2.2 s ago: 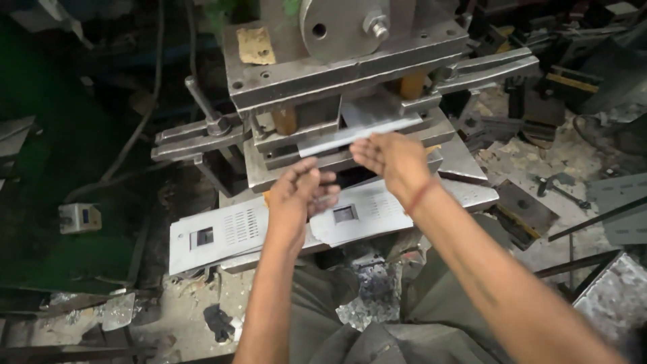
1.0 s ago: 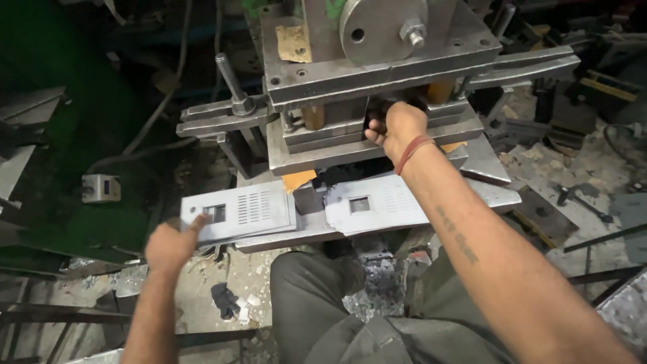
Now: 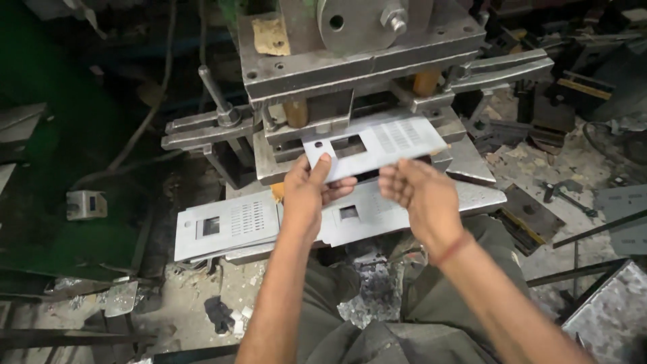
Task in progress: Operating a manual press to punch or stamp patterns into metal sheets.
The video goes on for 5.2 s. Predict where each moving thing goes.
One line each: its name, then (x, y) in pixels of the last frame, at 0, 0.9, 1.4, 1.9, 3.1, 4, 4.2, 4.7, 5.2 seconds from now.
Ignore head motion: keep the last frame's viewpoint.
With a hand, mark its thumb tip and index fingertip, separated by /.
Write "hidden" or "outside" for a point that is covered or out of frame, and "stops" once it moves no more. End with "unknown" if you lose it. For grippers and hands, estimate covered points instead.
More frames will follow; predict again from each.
slotted metal plate: (374, 146) (370, 107) (374, 105) (381, 218) (381, 203) stops
slotted metal plate: (227, 223) (227, 223) (235, 215) (204, 227) (259, 227) (376, 100) stops
left hand: (323, 156)/(327, 155) (284, 233)/(287, 214) (200, 226)/(188, 237) (157, 238)/(158, 240) (206, 264)/(193, 252) (335, 227)/(343, 216) (341, 239)/(349, 229) (279, 246)/(280, 230) (195, 227)/(176, 234)
right hand: (402, 158)/(395, 159) (380, 117)/(368, 114) (389, 112)/(374, 106) (416, 238)/(406, 243) (346, 280)/(332, 246) (388, 113)/(375, 111) (385, 116)/(371, 113) (381, 120)/(365, 118) (389, 111)/(373, 104)

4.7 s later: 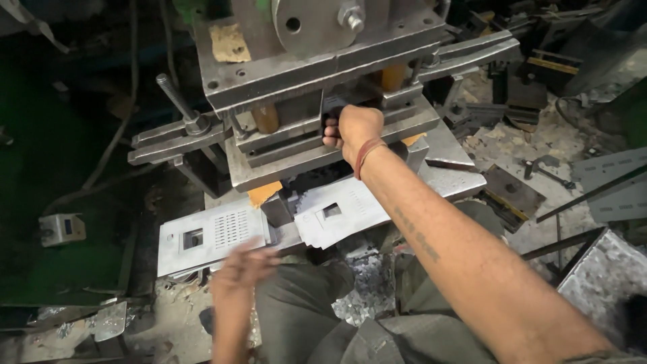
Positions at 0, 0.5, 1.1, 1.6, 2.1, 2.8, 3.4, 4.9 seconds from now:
slotted metal plate: (339, 100) (340, 99) (351, 213) stops
slotted metal plate: (212, 236) (211, 228) (194, 236) (313, 204) (353, 95) (344, 95) (348, 101) (342, 96)
left hand: (258, 256)/(258, 239) (170, 246)/(152, 255) (156, 268)/(146, 265) (267, 247)/(262, 239) (290, 173)/(294, 163) (327, 259)/(333, 248) (317, 274)/(322, 263) (350, 313)/(354, 302)
right hand: (349, 116)/(333, 116) (355, 106)/(339, 101) (378, 253)/(380, 266) (335, 247)/(331, 245) (355, 116)/(348, 114) (343, 117)/(331, 112) (360, 116)/(353, 106) (355, 112)/(344, 106)

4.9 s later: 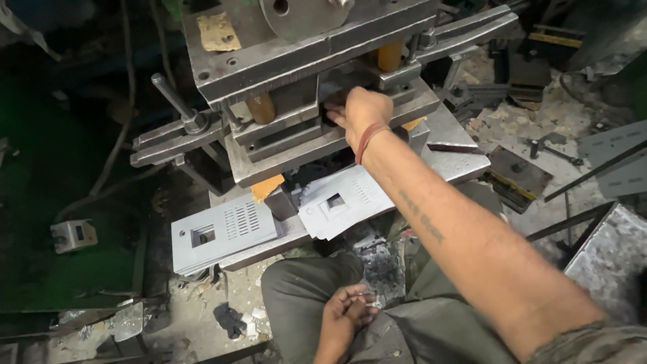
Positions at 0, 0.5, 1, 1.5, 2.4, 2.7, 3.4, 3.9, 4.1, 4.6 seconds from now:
slotted metal plate: (342, 85) (346, 85) (356, 129) (347, 84) (362, 143) (357, 116) (349, 87) (352, 117) (355, 85) (355, 80)
right hand: (356, 100)/(345, 95) (350, 100)/(339, 103) (393, 129)/(384, 131) (354, 104)/(341, 95) (397, 134)/(391, 139) (379, 121)/(374, 126) (348, 104)/(340, 104) (374, 118)/(366, 123) (363, 105)/(359, 102) (370, 98)/(360, 87)

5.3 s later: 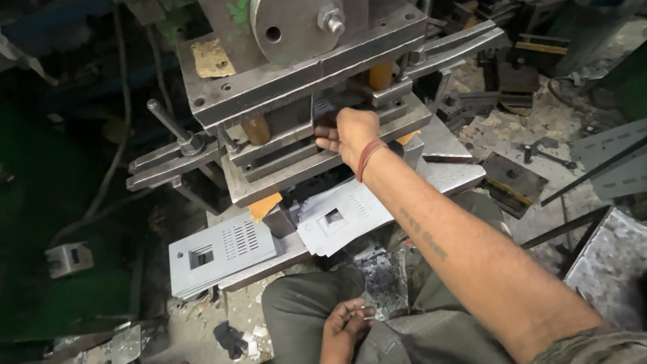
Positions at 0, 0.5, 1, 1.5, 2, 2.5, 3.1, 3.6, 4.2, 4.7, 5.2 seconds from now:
slotted metal plate: (334, 103) (332, 102) (331, 103) (329, 92) (339, 98) (344, 96) (332, 98) (331, 104) (338, 149) (378, 196) (380, 197)
slotted metal plate: (221, 252) (221, 252) (221, 252) (221, 252) (221, 252) (221, 252) (221, 252) (221, 252) (222, 250) (177, 264) (210, 307)
right hand: (341, 122)/(327, 114) (343, 118)/(328, 112) (342, 115)/(327, 112) (339, 121)/(323, 116) (345, 129)/(333, 129) (346, 128)/(333, 125) (343, 121)/(331, 117) (344, 123)/(331, 117) (379, 167)/(371, 168) (417, 228)/(408, 232) (392, 240)/(398, 261)

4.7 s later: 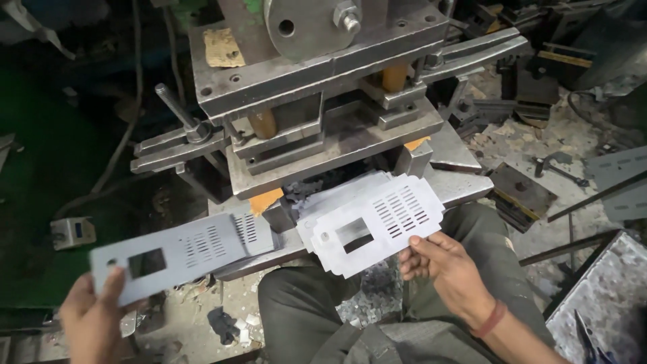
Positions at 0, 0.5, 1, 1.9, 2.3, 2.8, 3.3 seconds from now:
slotted metal plate: (169, 259) (200, 303) (320, 212) (350, 106) (350, 105) (344, 108) (367, 207)
slotted metal plate: (255, 231) (255, 231) (255, 231) (255, 231) (255, 231) (255, 231) (188, 250)
left hand: (112, 276)/(115, 275) (164, 349)/(167, 322) (272, 246)/(272, 229) (341, 259)/(345, 244) (349, 275)/(352, 259) (176, 251)/(150, 244) (149, 262)/(136, 271)
right hand: (416, 242)/(406, 245) (390, 251)/(395, 273) (360, 242)/(347, 236) (357, 118)/(345, 115) (352, 123)/(339, 120) (345, 118)/(334, 120) (399, 221)/(389, 222)

